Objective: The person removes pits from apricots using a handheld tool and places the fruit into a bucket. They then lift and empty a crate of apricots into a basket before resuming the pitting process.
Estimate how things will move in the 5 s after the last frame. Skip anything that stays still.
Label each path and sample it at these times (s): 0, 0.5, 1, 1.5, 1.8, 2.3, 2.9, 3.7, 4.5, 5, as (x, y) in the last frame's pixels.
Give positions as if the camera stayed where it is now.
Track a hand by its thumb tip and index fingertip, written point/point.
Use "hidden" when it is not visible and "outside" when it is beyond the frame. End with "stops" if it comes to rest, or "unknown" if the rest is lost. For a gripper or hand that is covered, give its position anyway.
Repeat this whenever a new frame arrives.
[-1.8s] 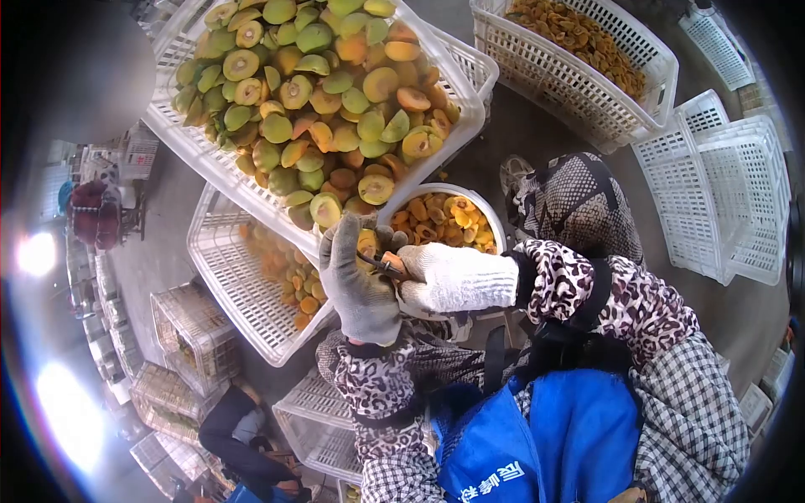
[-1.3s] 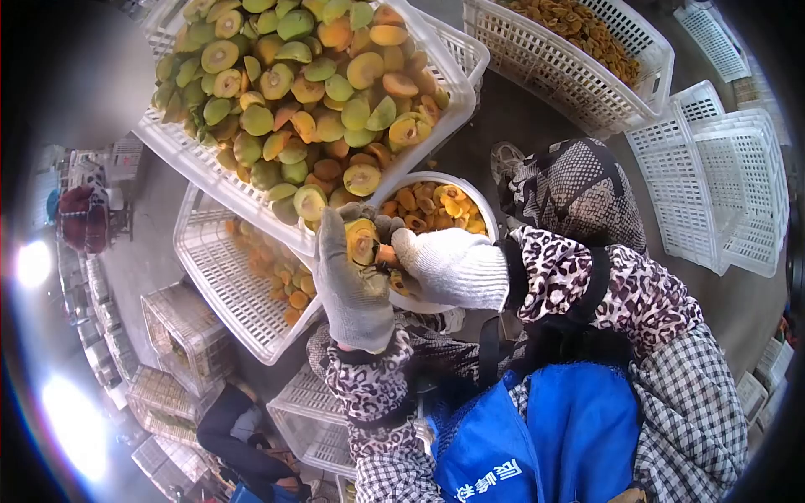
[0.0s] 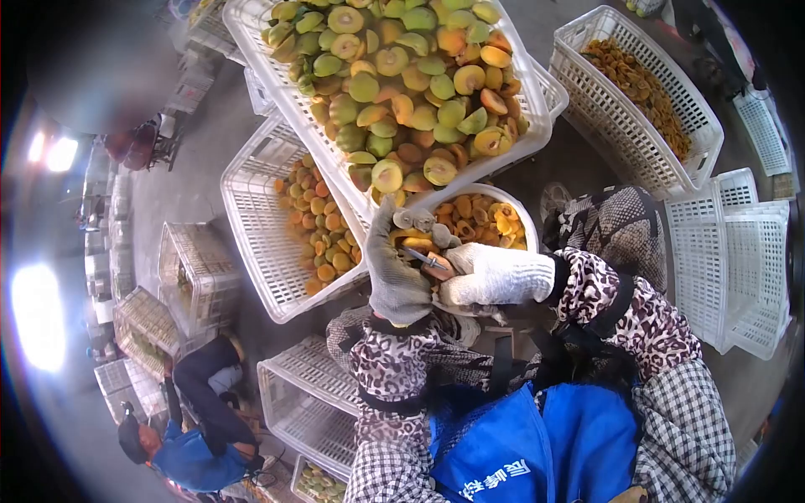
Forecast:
pitting tool with wooden handle: (435, 264) (461, 257) (457, 242) (452, 224) (449, 220) (442, 224) (444, 239) (458, 235) (453, 262) (473, 244)
orange apricot half: (414, 245) (373, 242) hidden hidden hidden hidden hidden hidden hidden hidden
green apricot half: (387, 176) (387, 176) (400, 168) (417, 194) (402, 193) (417, 211) (427, 218) (448, 206) (400, 215) hidden
left hand: (381, 201)/(409, 208) (343, 213)/(361, 224) (405, 172)/(386, 158) (406, 192)/(414, 165) (360, 174)/(394, 159) (426, 195)/(397, 162) (416, 182)/(421, 175) (425, 163)/(451, 177) (372, 176)/(386, 191) (394, 191)/(387, 187)
right hand: (445, 293)/(447, 301) (477, 275)/(478, 258) (531, 272)/(532, 259) (465, 239)/(473, 220) (451, 244)/(463, 224) (454, 241)/(460, 222) (449, 257)/(457, 250) (463, 253)/(458, 251) (457, 285)/(464, 283) (544, 262)/(542, 247)

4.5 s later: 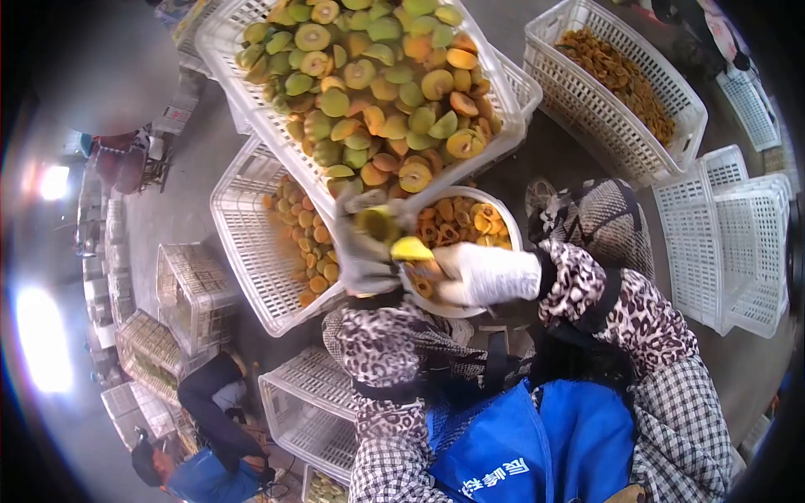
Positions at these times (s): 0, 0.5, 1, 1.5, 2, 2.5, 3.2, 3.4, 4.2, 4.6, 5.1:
pitting tool with wooden handle: (429, 267) (448, 248) (466, 229) (427, 226) (430, 224) (426, 232) (428, 219) (422, 236) (419, 271) (434, 246) (451, 216)
yellow apricot half: hidden hidden hidden (391, 196) (399, 206) (398, 212) (395, 201) (394, 214) (383, 239) hidden hidden
left hand: (344, 190)/(357, 204) (371, 201)/(365, 197) (366, 209)/(364, 200) (368, 189)/(385, 177) (381, 191)/(406, 183) (369, 192)/(403, 188) (381, 201)/(393, 180) (360, 192)/(387, 183) (360, 203)/(380, 209) (398, 178)/(383, 167) (393, 165)/(419, 159)
right hand: (434, 290)/(442, 287) (528, 259)/(525, 244) (476, 249)/(485, 226) (430, 253)/(443, 235) (430, 249)/(442, 232) (437, 256)/(446, 237) (439, 246)/(444, 227) (430, 255)/(434, 245) (439, 304)/(442, 307) (524, 261)/(524, 250) (454, 235)/(467, 219)

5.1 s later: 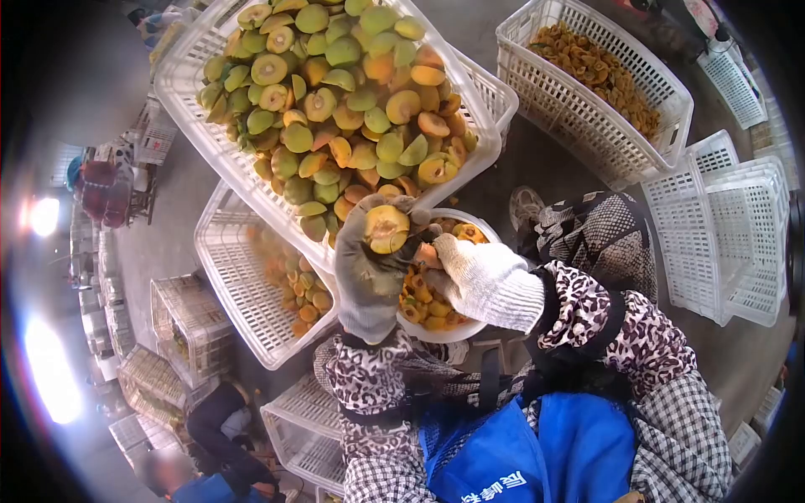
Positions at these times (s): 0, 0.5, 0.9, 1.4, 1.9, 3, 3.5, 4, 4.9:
pitting tool with wooden handle: (425, 254) (404, 275) (400, 284) (399, 292) (405, 301) (445, 241) (394, 274) (397, 268) (400, 309)
yellow apricot half: (386, 229) (367, 269) (358, 276) (374, 278) (381, 286) hidden hidden hidden hidden
orange apricot half: hidden hidden hidden hidden hidden (332, 222) (348, 256) (364, 263) (375, 279)
left hand: (358, 210)/(385, 198) (347, 249)/(364, 227) (317, 247)/(375, 239) (352, 242)/(380, 247) (357, 250)/(390, 258) (326, 214)/(318, 197) (350, 241)/(354, 222) (375, 252)/(363, 235) (343, 243)/(371, 256)
right hand: (429, 274)/(442, 255) (410, 296)/(418, 277) (412, 310)/(412, 300) (405, 321)/(411, 304) (417, 333)/(419, 337) (451, 266)/(460, 252) (412, 308)/(411, 284) (418, 285)/(420, 264) (424, 345)/(433, 347)

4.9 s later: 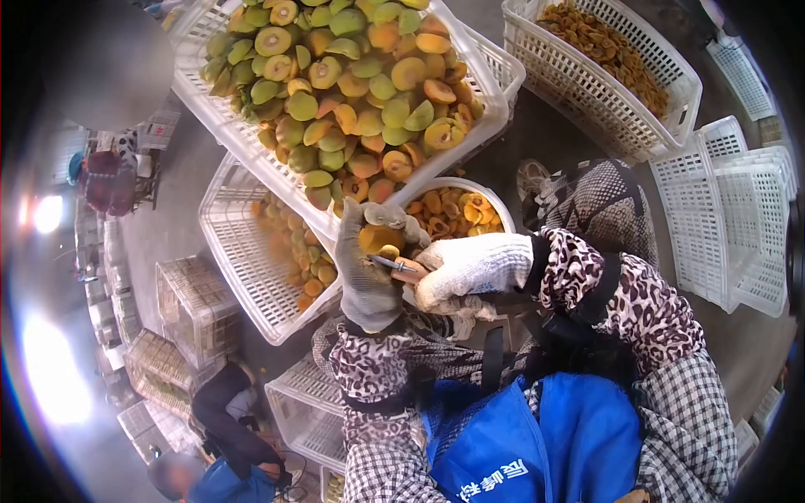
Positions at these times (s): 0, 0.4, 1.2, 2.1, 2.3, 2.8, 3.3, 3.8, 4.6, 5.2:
pitting tool with wooden handle: (405, 269) (404, 249) (403, 209) (420, 216) (416, 222) (422, 229) (420, 235) (422, 243) (416, 241) (410, 240)
yellow-green apricot half: hidden hidden (359, 188) (387, 213) (389, 215) (395, 225) (398, 213) (410, 220) hidden hidden
left hand: (346, 203)/(376, 216) (297, 214)/(279, 213) (335, 197)/(357, 175) (371, 198)/(391, 182) (377, 197)/(396, 185) (381, 205)/(390, 195) (367, 188)/(401, 187) (405, 187)/(420, 200) (308, 183)/(301, 170) (341, 194)/(377, 183)
right hand: (429, 307)/(440, 311) (507, 245)/(505, 230) (410, 236)/(422, 213) (443, 235)/(441, 208) (440, 242)/(439, 216) (424, 249)/(438, 229) (433, 262)/(435, 256) (429, 269)/(431, 282) (504, 245)/(502, 236) (419, 262)/(435, 241)

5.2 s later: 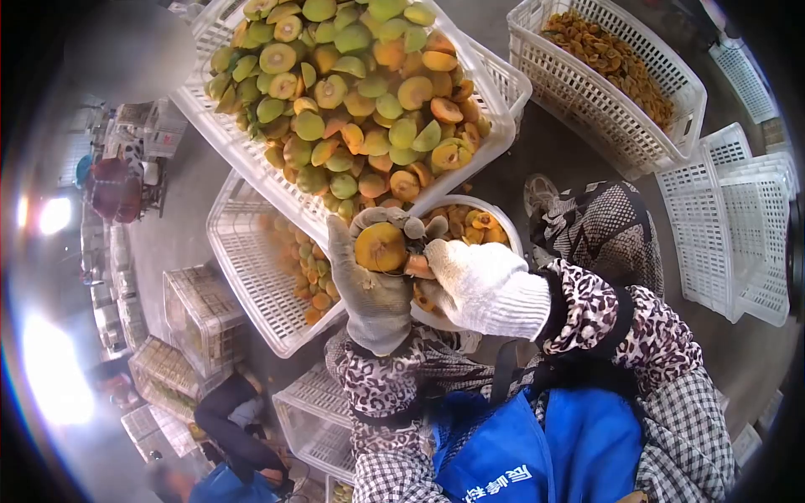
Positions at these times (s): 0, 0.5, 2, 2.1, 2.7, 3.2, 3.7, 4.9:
pitting tool with wooden handle: (418, 265) (405, 264) hidden hidden (434, 246) (418, 257) (416, 267) hidden
orange apricot half: hidden hidden hidden hidden (374, 232) (385, 251) (384, 251) hidden
left hand: (350, 224)/(385, 211) (403, 238)/(386, 228) (366, 215)/(352, 196) (369, 219)/(356, 199) (331, 225)/(364, 199) (377, 241)/(390, 217) (340, 233)/(389, 226) (344, 185)/(339, 174)
right hand: (427, 286)/(443, 266) (423, 288)/(432, 260) (517, 263)/(518, 258) (511, 260)/(510, 252) (444, 274)/(455, 253) (439, 273)/(446, 247) (428, 305)/(437, 312) (520, 260)/(521, 249)

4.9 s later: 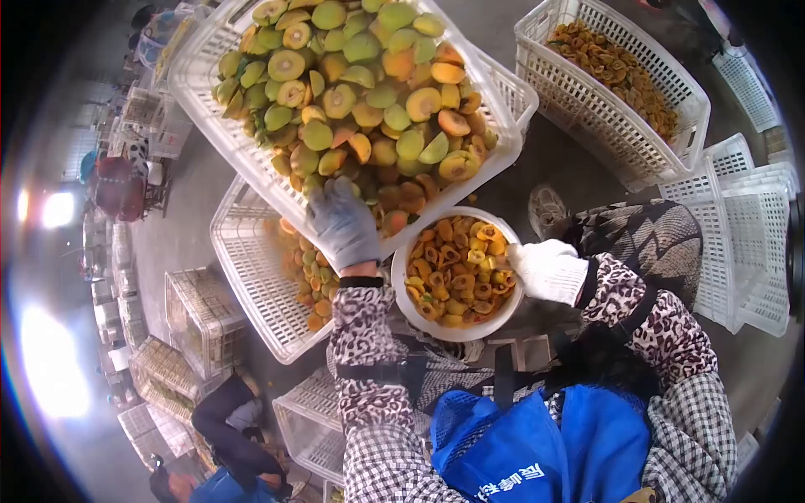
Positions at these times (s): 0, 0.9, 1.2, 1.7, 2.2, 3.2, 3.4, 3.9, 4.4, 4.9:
pitting tool with wooden handle: hidden (420, 267) (421, 286) (421, 290) (443, 305) (426, 277) (420, 272) (410, 285) (414, 301) (449, 298)
yellow-green apricot half: hidden (388, 265) (389, 271) (396, 264) (331, 274) hidden hidden hidden hidden hidden
green apricot half: hidden hidden hidden hidden hidden (384, 260) (384, 267) (378, 268) (388, 280) (320, 270)
left hand: (352, 194)/(346, 183) (341, 247)/(388, 231) (360, 247)/(394, 241) (358, 239)/(399, 243) (314, 253)/(325, 250) (338, 249)/(368, 218) (345, 256)/(378, 228) (325, 253)/(382, 232) (348, 245)/(392, 246) (298, 257)/(300, 249)
right hand: (524, 272)/(525, 262) (439, 280)/(449, 261) (430, 305)/(435, 300) (433, 329)/(446, 334) (453, 323)/(458, 304) (439, 291)/(450, 273) (433, 290)/(446, 270) (423, 316)/(435, 313) (432, 334)/(429, 337) (463, 316)/(469, 301)

